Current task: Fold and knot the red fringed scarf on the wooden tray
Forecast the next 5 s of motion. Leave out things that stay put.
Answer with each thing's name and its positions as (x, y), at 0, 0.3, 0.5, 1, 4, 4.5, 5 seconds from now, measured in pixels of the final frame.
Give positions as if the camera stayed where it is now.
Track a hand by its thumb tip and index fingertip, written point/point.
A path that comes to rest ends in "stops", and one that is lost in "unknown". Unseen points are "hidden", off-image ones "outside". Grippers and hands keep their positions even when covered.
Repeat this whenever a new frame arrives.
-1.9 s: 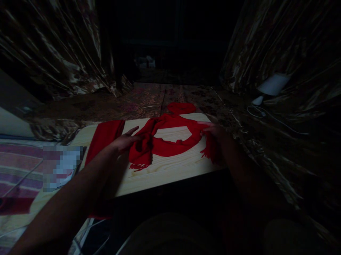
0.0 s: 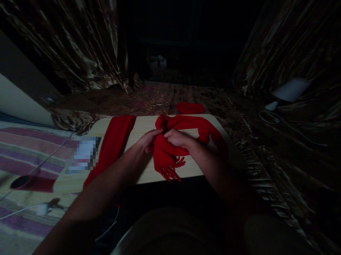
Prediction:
red fringed scarf: (176, 147) (177, 149) (176, 149) (175, 144) (168, 140) (167, 144) (165, 146)
left hand: (162, 131)/(165, 132) (158, 132)/(164, 127) (157, 131)/(164, 127) (158, 132)/(163, 125) (170, 124)/(170, 131) (182, 167)/(189, 158) (155, 138)/(150, 128)

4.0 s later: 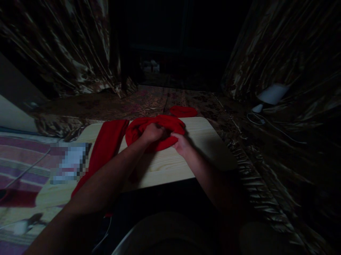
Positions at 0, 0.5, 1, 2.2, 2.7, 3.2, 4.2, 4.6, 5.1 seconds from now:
red fringed scarf: (163, 143) (161, 147) (159, 149) (163, 151) stops
left hand: (164, 128)/(164, 134) (176, 169)/(183, 160) (149, 142)/(144, 131) (147, 133)/(145, 124) (143, 126)/(143, 124) (139, 123)/(139, 118) (145, 124)/(143, 122) stops
right hand: (170, 134)/(168, 132) (182, 138)/(183, 126) (172, 146)/(173, 138) (175, 127)/(171, 121) (178, 124)/(175, 120) (180, 121)/(180, 119) (182, 119)/(183, 118) (178, 122)/(177, 118) (177, 124)/(176, 118)

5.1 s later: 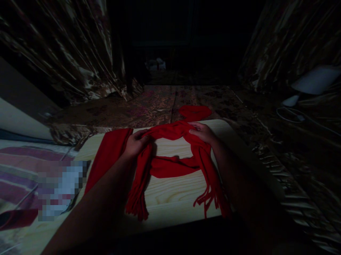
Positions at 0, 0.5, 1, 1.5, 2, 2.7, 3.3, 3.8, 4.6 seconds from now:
left hand: (150, 135)/(148, 131) (152, 136)/(149, 131) (154, 138)/(150, 131) (153, 139)/(152, 132) (150, 138)/(149, 137) (146, 135)/(144, 136) (150, 135)/(149, 138) (151, 136)/(150, 134) (155, 156)/(148, 142)
right hand: (189, 131)/(188, 123) (189, 132)/(187, 124) (189, 133)/(187, 126) (188, 134)/(184, 126) (188, 134)/(187, 132) (191, 129)/(193, 129) (193, 128)/(196, 129) (195, 129)/(193, 130) (198, 145)/(196, 136)

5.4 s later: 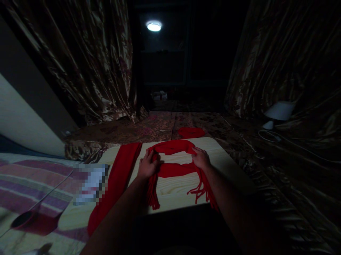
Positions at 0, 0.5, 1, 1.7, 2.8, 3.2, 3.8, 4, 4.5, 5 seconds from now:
left hand: (156, 159)/(153, 151) (146, 157)/(142, 152) (149, 159)/(146, 153) (158, 158)/(149, 153) (155, 161)/(150, 153) (154, 160)/(150, 152) (162, 177)/(149, 168) (157, 178)/(150, 170) (155, 179)/(152, 176) (156, 180)/(152, 177)

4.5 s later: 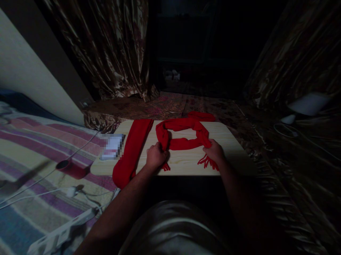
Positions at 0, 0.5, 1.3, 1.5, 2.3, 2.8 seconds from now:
left hand: (165, 152)/(162, 148) (166, 152)/(162, 149) (162, 153)/(159, 142) (165, 152)/(160, 143) stops
right hand: (204, 148)/(206, 140) (205, 149)/(204, 143) (205, 149)/(206, 142) (201, 148)/(202, 144) (199, 140)/(199, 140) (199, 140)/(198, 140)

